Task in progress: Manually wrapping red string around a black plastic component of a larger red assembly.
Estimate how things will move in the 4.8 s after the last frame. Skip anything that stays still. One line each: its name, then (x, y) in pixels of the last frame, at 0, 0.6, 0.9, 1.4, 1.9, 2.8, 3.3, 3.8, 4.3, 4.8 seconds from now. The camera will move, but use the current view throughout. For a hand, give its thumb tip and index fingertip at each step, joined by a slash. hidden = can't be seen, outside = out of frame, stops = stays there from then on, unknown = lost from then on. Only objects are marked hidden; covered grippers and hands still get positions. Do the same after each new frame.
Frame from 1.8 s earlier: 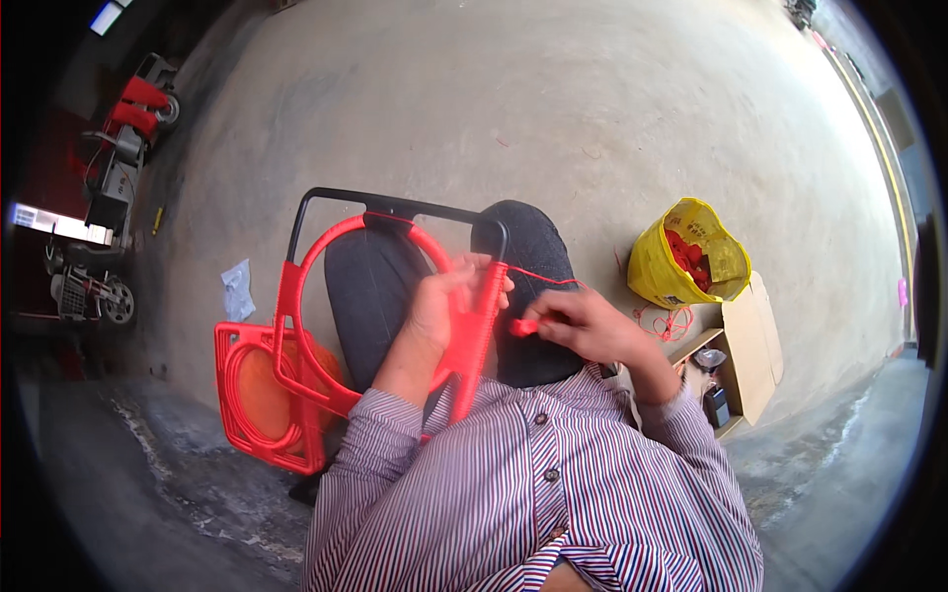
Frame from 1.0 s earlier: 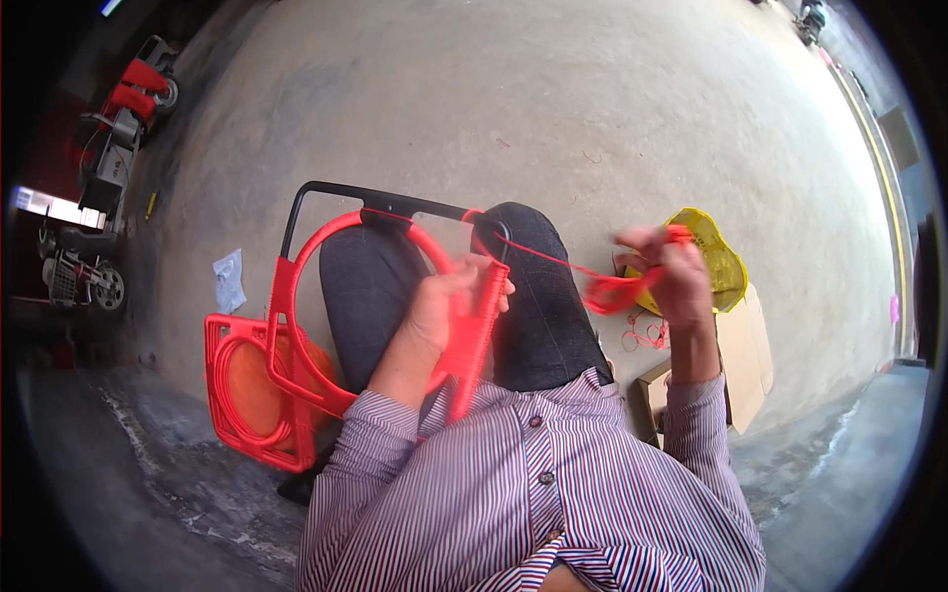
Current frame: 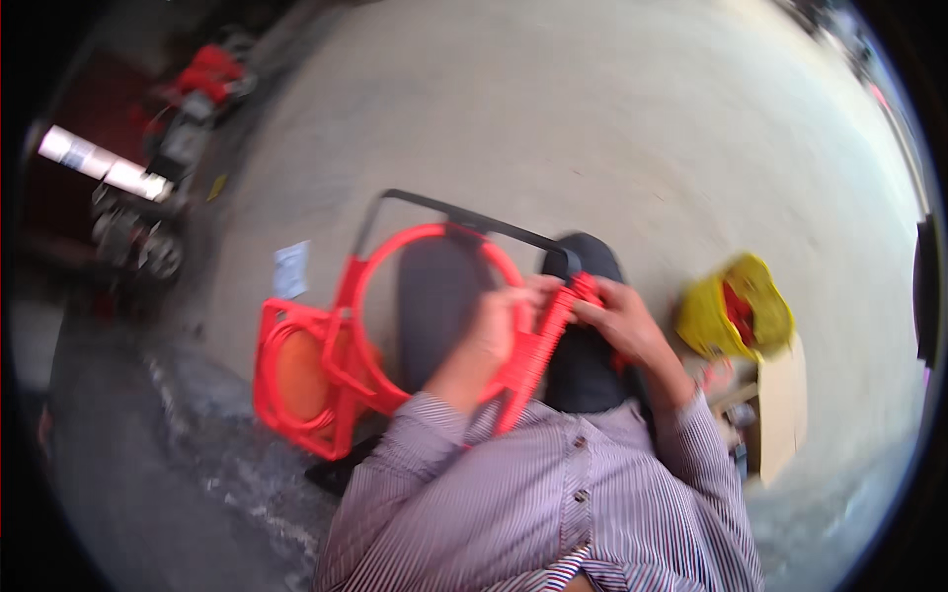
bundle of red string: (591, 293) (596, 296) (596, 301) (645, 275) (580, 277) (679, 332) (617, 295) (719, 306) (564, 279) (634, 294)
left hand: (525, 284)/(555, 282) (553, 285)/(560, 280) (555, 285)/(558, 283) (553, 280)/(567, 285) (517, 276)/(542, 264) (548, 295)/(571, 301) (553, 304)/(567, 294) (548, 296)/(564, 285) (547, 298)/(568, 301) (539, 294)/(559, 296)
right hand: (576, 298)/(576, 299) (592, 304)/(598, 307) (593, 306)/(603, 309) (645, 279)/(638, 271) (595, 264)/(601, 240) (702, 312)/(693, 317) (615, 302)/(611, 293) (707, 309)/(706, 298) (586, 302)/(569, 261) (650, 286)/(643, 275)

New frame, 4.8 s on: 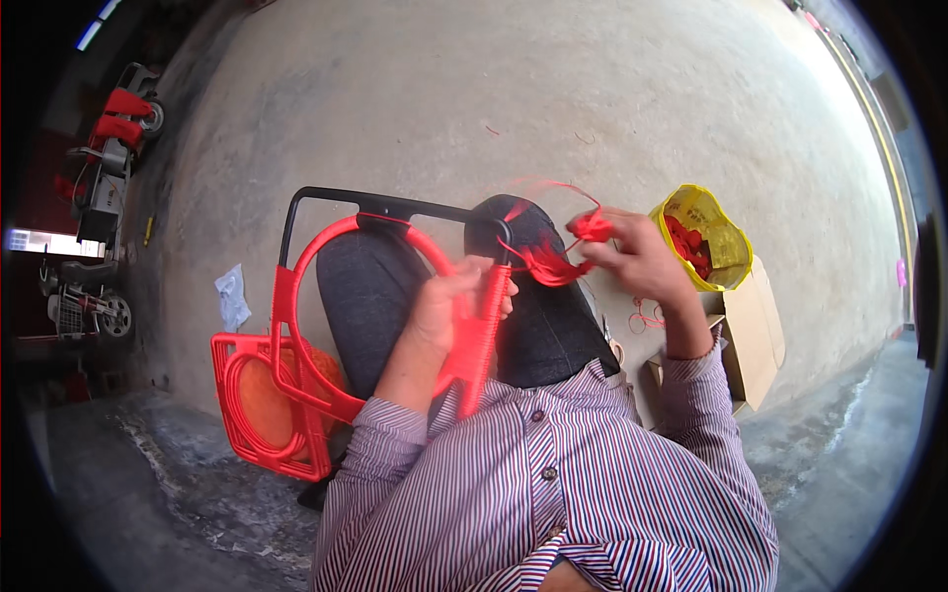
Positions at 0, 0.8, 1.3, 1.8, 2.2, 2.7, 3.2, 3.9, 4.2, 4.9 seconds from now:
bundle of red string: (575, 249) (676, 285) (477, 263) (480, 235) (548, 246) (602, 244) (600, 249) (558, 274) (485, 242) (724, 279)
left hand: (471, 267)/(494, 265) (454, 254)/(484, 245) (449, 255)/(458, 231) (454, 253)/(492, 241) (464, 254)/(496, 242) (473, 258)/(505, 252) (486, 268)/(505, 254) (463, 264)/(483, 252) (479, 280)/(502, 266) (473, 269)/(494, 259)
right hand: (591, 237)/(582, 226) (670, 281)/(673, 282) (493, 239)/(492, 226) (529, 264)/(537, 251) (562, 245)/(560, 240) (590, 254)/(583, 260) (593, 258)/(589, 240) (588, 285)/(572, 265) (512, 267)/(493, 223) (738, 251)/(715, 256)

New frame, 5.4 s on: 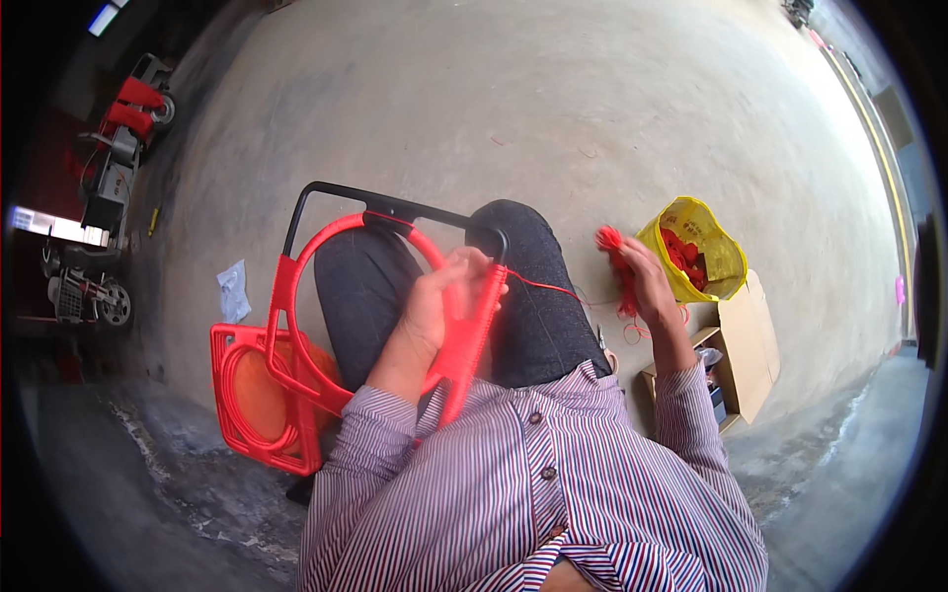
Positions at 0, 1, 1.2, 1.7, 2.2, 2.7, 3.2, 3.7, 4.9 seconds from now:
bundle of red string: (618, 262) (616, 266) (677, 317) (559, 298) (481, 271) (535, 265) (628, 302) (598, 248) (622, 266)
left hand: (464, 264)/(480, 258) (472, 269)/(502, 264) (470, 270)/(496, 257) (466, 254)/(493, 252) (481, 267)/(483, 262) (478, 260)/(492, 275) (477, 264)/(509, 263) (457, 257)/(480, 250) (472, 267)/(505, 263)
right hand: (616, 251)/(605, 248) (621, 272)/(624, 269) (693, 332)/(694, 314) (576, 300)/(571, 287) (519, 253)/(525, 209) (551, 286)/(555, 274) (632, 285)/(615, 288) (608, 231)/(593, 234) (627, 266)/(622, 250)

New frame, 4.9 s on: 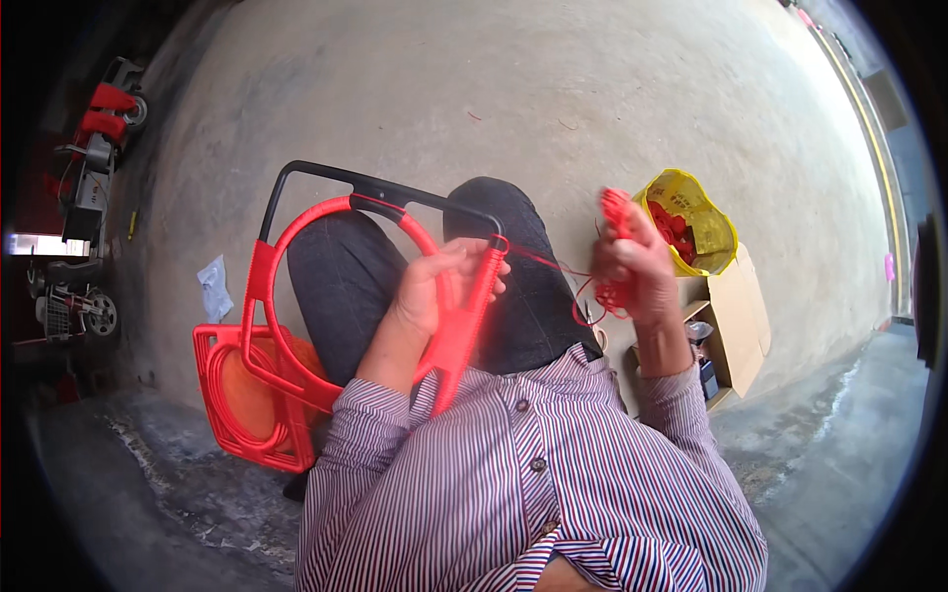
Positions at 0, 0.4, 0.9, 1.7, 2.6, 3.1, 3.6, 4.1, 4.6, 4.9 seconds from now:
bundle of red string: (615, 244) (545, 250) (617, 259) (476, 230) (715, 266) (542, 265) (557, 314) (467, 258) (452, 232) (650, 271)
left hand: (457, 249)/(491, 243) (463, 249)/(487, 242) (451, 236)/(483, 237) (453, 245)/(492, 245) (414, 237)/(454, 237) (420, 241)/(475, 246) (432, 243)/(478, 260) (403, 239)/(438, 230) (425, 242)/(482, 254) (445, 252)/(491, 261)
right hand: (620, 244)/(615, 227) (532, 259)/(537, 254) (625, 239)/(608, 235) (504, 234)/(486, 191) (736, 229)/(725, 231) (519, 279)/(527, 287) (547, 315)/(557, 313) (486, 254)/(477, 239) (511, 264)/(511, 242) (674, 270)/(679, 267)

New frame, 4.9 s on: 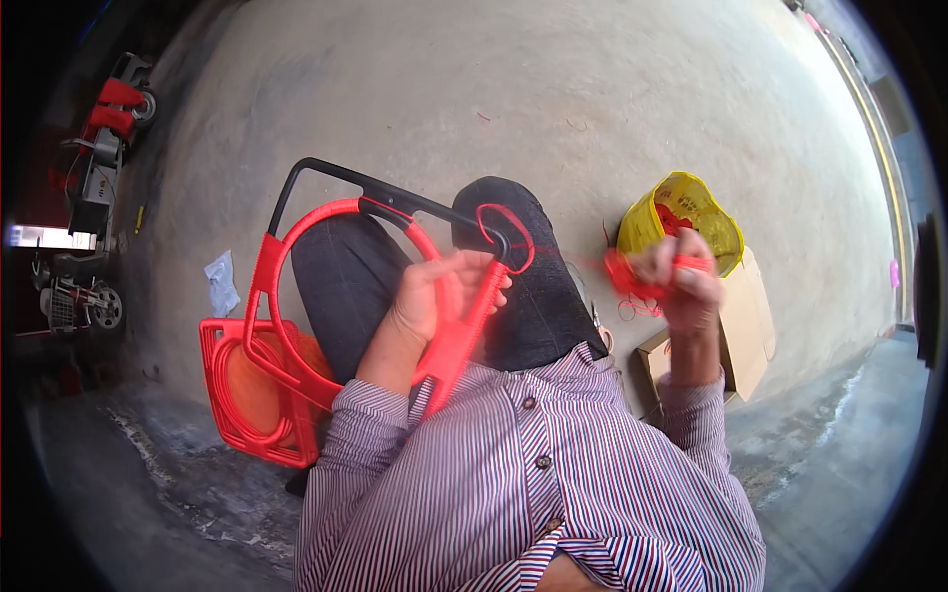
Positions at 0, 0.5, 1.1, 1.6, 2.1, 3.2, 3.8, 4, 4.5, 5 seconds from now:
bundle of red string: (655, 271) (549, 258) (659, 242) (482, 252) (560, 272) (474, 250) (491, 218) (516, 248) (659, 238) (598, 260)
left hand: (452, 249)/(497, 260) (462, 248)/(499, 252) (450, 234)/(494, 251) (449, 248)/(506, 258) (450, 247)/(501, 257) (423, 236)/(456, 227) (436, 243)/(490, 246) (448, 245)/(491, 246) (467, 251)/(507, 258) (464, 243)/(500, 253)
right hand: (678, 270)/(683, 268) (543, 268)/(540, 258) (647, 241)/(638, 230) (504, 258)/(479, 218) (581, 273)/(573, 248) (502, 247)/(496, 228) (517, 259)/(519, 243) (561, 241)/(560, 238) (651, 222)/(645, 224) (592, 270)/(582, 245)

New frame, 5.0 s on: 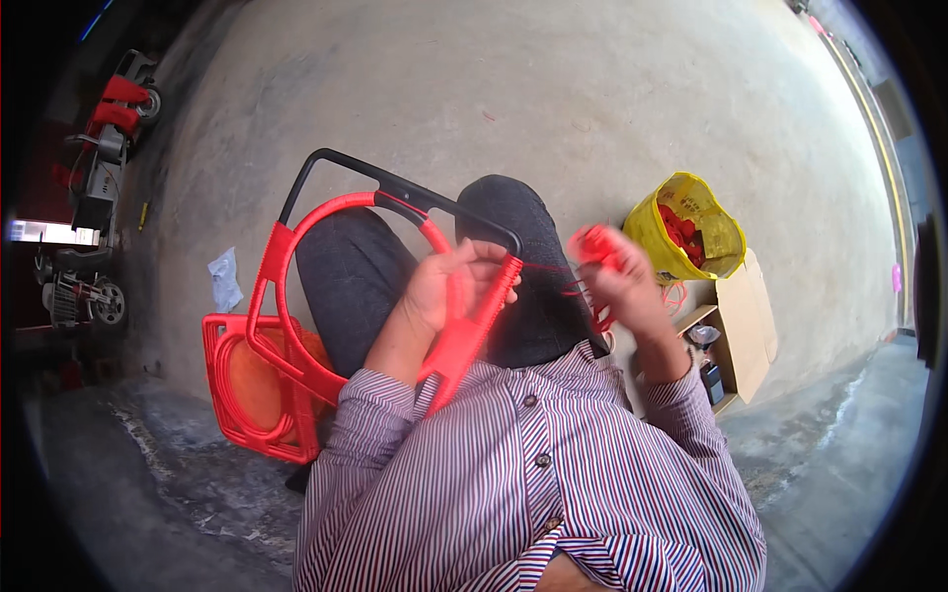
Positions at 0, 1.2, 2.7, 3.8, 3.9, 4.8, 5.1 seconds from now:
bundle of red string: (598, 259) (545, 276) (510, 232) (568, 251) (560, 271) (497, 260) (490, 252)
left hand: (466, 241)/(502, 252) (464, 250)/(486, 262) (477, 261)/(468, 247) (474, 254)/(486, 264) (471, 250)/(482, 261) (487, 255)/(490, 250) (473, 250)/(483, 251)
right hand: (593, 269)/(583, 244) (567, 274)/(563, 261) (518, 264)/(524, 248) (542, 259)/(542, 255) (552, 267)/(552, 260) (528, 271)/(522, 206) (509, 261)/(501, 234)

